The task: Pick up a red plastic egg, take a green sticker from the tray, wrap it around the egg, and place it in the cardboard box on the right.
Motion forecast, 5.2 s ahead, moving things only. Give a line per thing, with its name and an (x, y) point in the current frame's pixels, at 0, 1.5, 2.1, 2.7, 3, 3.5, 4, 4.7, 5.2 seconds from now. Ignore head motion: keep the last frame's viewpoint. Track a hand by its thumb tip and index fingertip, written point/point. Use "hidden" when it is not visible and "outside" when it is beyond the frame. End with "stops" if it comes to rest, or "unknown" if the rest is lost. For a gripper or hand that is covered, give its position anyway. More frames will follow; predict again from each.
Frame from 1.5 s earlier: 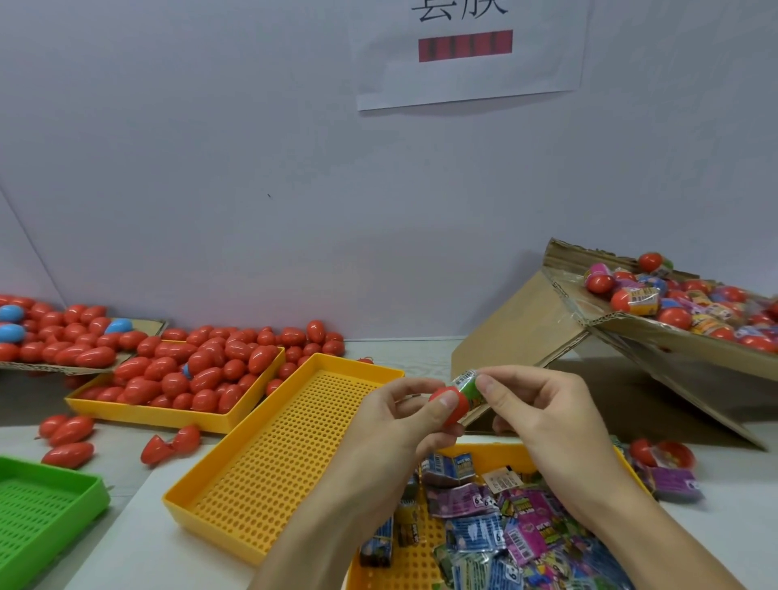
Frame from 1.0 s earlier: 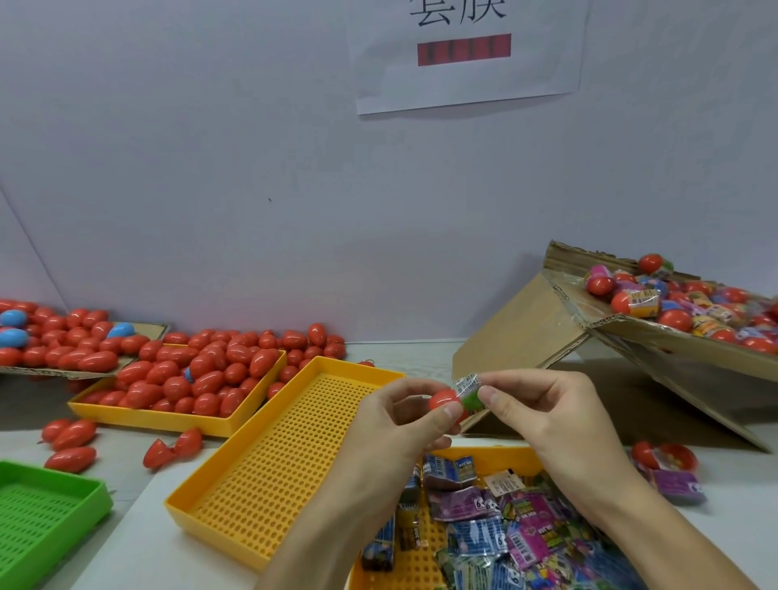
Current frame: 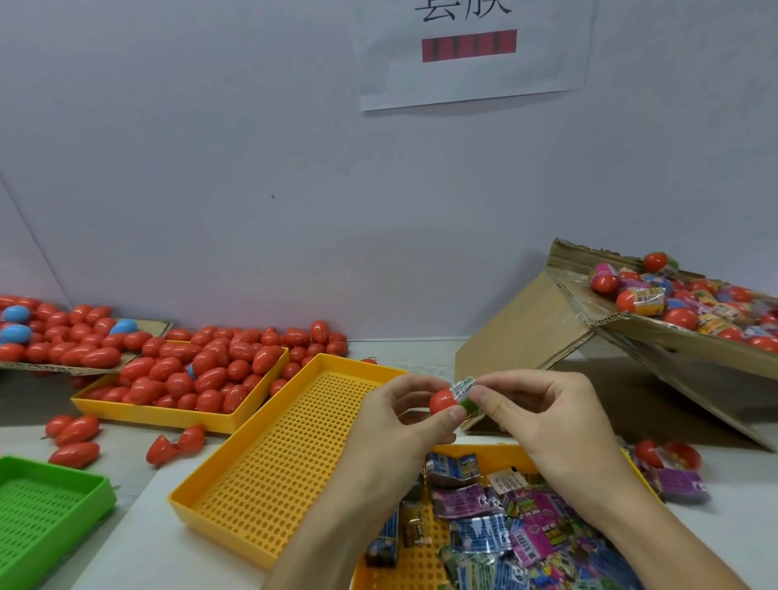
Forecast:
red plastic egg: (447, 403) (439, 391) (451, 387) (442, 398) (442, 390) (452, 391) (441, 394) (456, 395) (455, 399)
green sticker sleeve: (464, 393) (451, 378) (461, 376) (445, 390) (446, 381) (455, 389) (436, 392) (458, 387) (455, 397)
left hand: (467, 410)/(456, 388) (461, 393)/(450, 373) (466, 385)/(459, 376) (465, 386)/(466, 411) (462, 379)/(475, 391) (449, 373)/(483, 384) (464, 386)/(469, 424) (457, 368)/(489, 413) (448, 379)/(479, 396)
right hand: (479, 394)/(468, 382) (432, 428)/(443, 364) (443, 414)/(458, 341) (440, 427)/(455, 345) (443, 422)/(457, 340) (442, 421)/(457, 345) (443, 424)/(451, 354) (443, 424)/(443, 363) (439, 426)/(439, 366)

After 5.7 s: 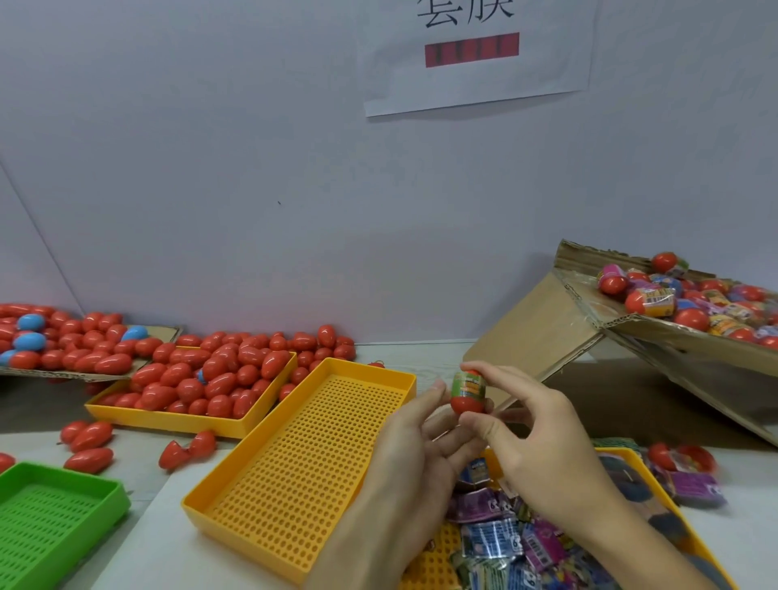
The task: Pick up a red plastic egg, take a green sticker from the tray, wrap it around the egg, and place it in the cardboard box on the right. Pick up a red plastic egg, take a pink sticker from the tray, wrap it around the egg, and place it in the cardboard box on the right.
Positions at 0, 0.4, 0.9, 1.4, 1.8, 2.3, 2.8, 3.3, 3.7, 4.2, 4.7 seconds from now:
red plastic egg: (468, 394) (468, 394) (424, 369) (688, 222) hidden hidden hidden hidden hidden hidden hidden
green sticker sleeve: (468, 388) (468, 388) (424, 373) (690, 213) hidden hidden hidden hidden hidden hidden hidden
red plastic egg: (377, 364) (377, 364) (377, 364) (377, 364) (377, 364) (401, 345) (427, 326) (476, 386) (472, 387) (423, 371) (398, 380)
left hand: (456, 386)/(472, 388) (454, 384)/(458, 386) (432, 368)/(421, 368) (653, 220)/(597, 242) (361, 346)/(364, 341) (392, 364)/(366, 348) (425, 301)/(414, 329) (486, 404)/(480, 366) (481, 409)/(481, 380) (417, 378)/(452, 374) (412, 391)/(392, 376)
right hand: (461, 412)/(455, 363) (465, 409)/(456, 363) (475, 390)/(476, 348) (471, 412)/(473, 411) (472, 408)/(454, 386) (472, 409)/(456, 400) (476, 403)/(461, 384) (493, 376)/(473, 365) (492, 381)/(470, 365) (517, 362)/(489, 370) (483, 397)/(465, 416)

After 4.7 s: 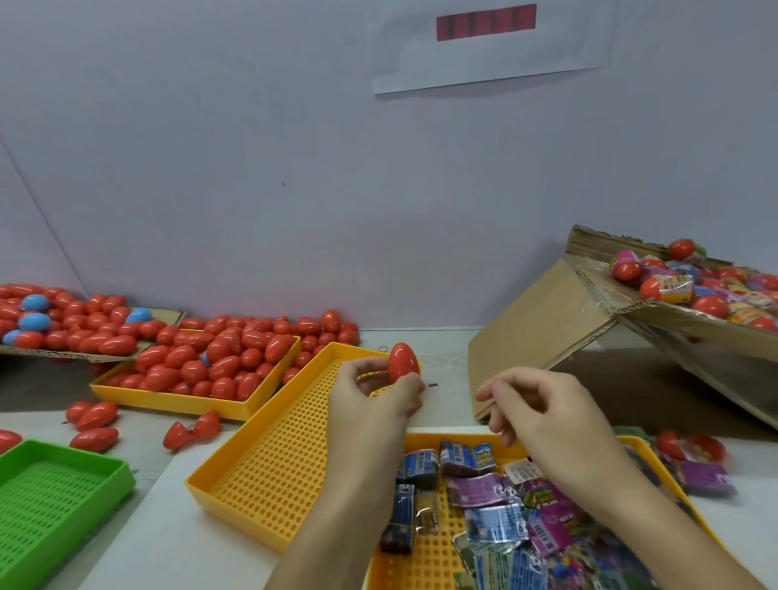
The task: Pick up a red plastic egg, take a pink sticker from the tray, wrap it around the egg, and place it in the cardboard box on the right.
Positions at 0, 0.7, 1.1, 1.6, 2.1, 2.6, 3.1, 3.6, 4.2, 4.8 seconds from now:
red plastic egg: (404, 364) (417, 375) (417, 374) (421, 400) (421, 401) (429, 410) (430, 412) (412, 399) (420, 402) (425, 405)
pink sticker sleeve: (479, 490) hidden hidden (484, 408) (484, 399) (494, 416) (497, 415) (481, 389) (482, 405) (488, 423)
left hand: (418, 376)/(397, 360) (441, 383)/(424, 357) (442, 385)/(421, 357) (472, 388)/(463, 394) (480, 381)/(484, 407) (488, 392)/(493, 427) (494, 395)/(496, 434) (468, 381)/(482, 400) (477, 376)/(480, 422) (485, 382)/(485, 425)
right hand: (491, 382)/(472, 401) (435, 471)/(451, 473) (460, 477)/(467, 486) (489, 389)/(483, 406) (487, 374)/(471, 392) (495, 383)/(468, 364) (506, 395)/(479, 344) (489, 398)/(473, 346) (493, 385)/(463, 358) (477, 394)/(452, 427)

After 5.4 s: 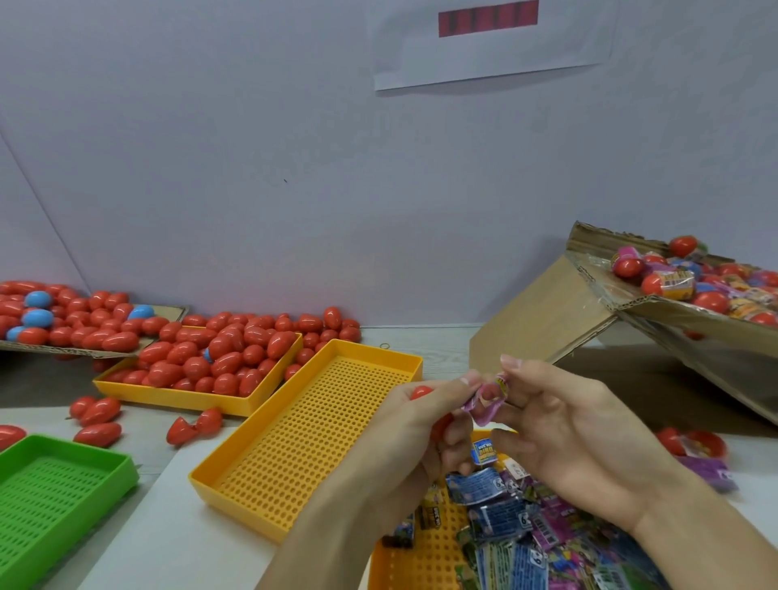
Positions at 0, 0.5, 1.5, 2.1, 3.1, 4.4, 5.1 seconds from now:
red plastic egg: (428, 403) (435, 405) (465, 392) (466, 393) (463, 394) (459, 398) (454, 382)
pink sticker sleeve: (486, 400) (491, 393) (493, 371) (483, 379) (482, 384) (477, 392) (466, 371)
left hand: (488, 375)/(488, 416) (448, 376)/(476, 380) (475, 380)/(483, 387) (473, 381)/(472, 382) (486, 393)/(477, 376) (483, 401)/(475, 376) (464, 369)/(470, 362)
right hand: (493, 374)/(488, 386) (489, 370)/(480, 388) (505, 360)/(491, 358) (498, 369)/(480, 372) (495, 375)/(480, 360) (486, 383)/(476, 390) (482, 386)/(484, 356)

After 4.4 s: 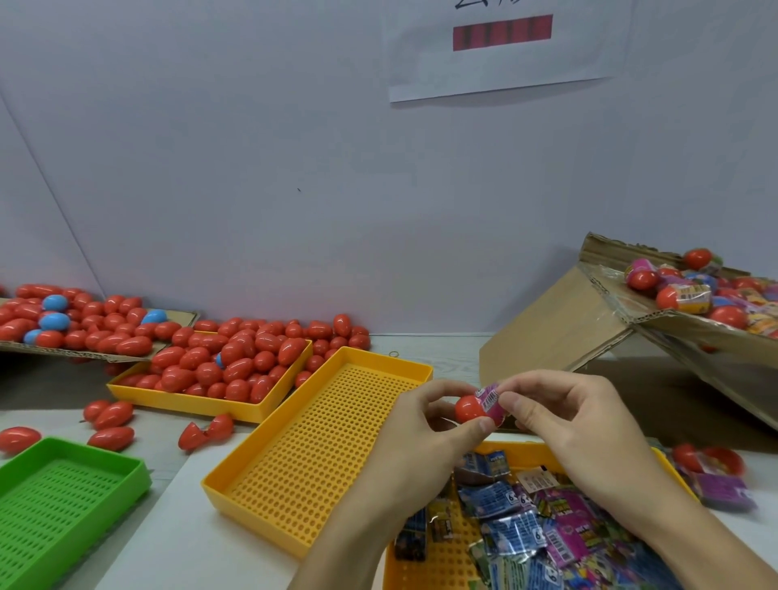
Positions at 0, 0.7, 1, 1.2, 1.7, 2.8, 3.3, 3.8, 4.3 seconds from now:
red plastic egg: (473, 410) (468, 394) (469, 395) (468, 395) (472, 388) (476, 389) (480, 395) (469, 400) (468, 408)
pink sticker sleeve: (491, 404) (480, 383) (482, 386) (480, 386) (485, 381) (483, 382) (481, 389) (464, 400) (472, 410)
left hand: (497, 413)/(488, 388) (478, 381)/(484, 373) (478, 380)/(487, 377) (476, 379)/(487, 378) (482, 380)/(491, 378) (486, 374)/(486, 374) (485, 376)/(508, 392) (489, 391)/(500, 406) (465, 380)/(498, 395)
right hand: (499, 395)/(490, 403) (496, 399)/(498, 368) (490, 402)/(500, 361) (494, 407)/(497, 361) (488, 408)/(487, 364) (461, 419)/(467, 373) (471, 416)/(471, 369) (464, 424)/(457, 380) (456, 432)/(448, 387)

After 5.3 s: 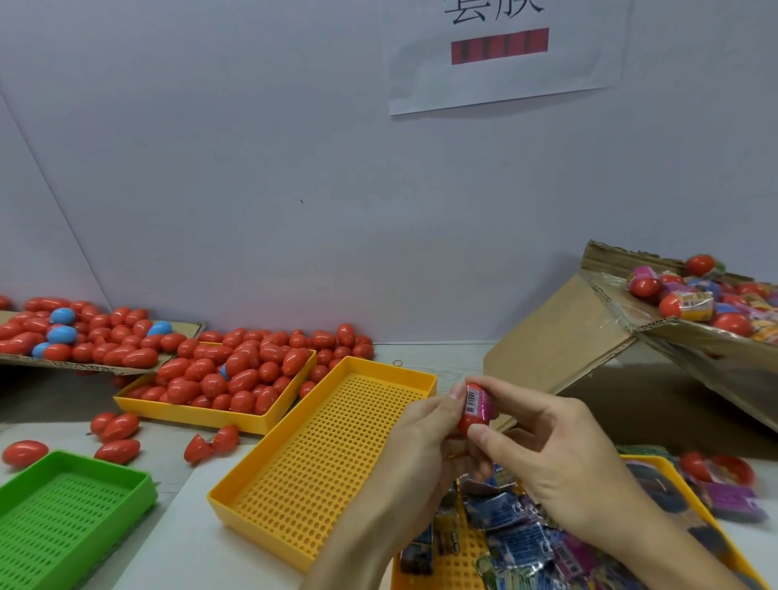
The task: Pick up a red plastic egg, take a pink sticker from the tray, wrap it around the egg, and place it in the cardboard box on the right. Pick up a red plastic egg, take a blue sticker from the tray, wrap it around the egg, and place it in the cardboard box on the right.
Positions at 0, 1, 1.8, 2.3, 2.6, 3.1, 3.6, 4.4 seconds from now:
red plastic egg: (474, 409) (474, 417) (485, 401) (452, 399) (446, 365) hidden hidden hidden
pink sticker sleeve: (477, 404) (476, 417) (485, 399) (453, 403) (443, 355) hidden hidden hidden
red plastic egg: hidden hidden hidden hidden hidden hidden (370, 335) (464, 315)
left hand: (471, 384)/(497, 415) (471, 400)/(490, 420) (474, 393)/(507, 405) (455, 388)/(464, 395) (469, 352)/(448, 364) (481, 337)/(484, 333) (372, 338)/(367, 328) (476, 321)/(469, 297)
right hand: (475, 437)/(461, 378) (476, 445)/(463, 381) (470, 433)/(471, 362) (471, 431)/(475, 361) (469, 420)/(474, 365) (479, 424)/(476, 401) (477, 430)/(465, 415) (501, 415)/(482, 395)

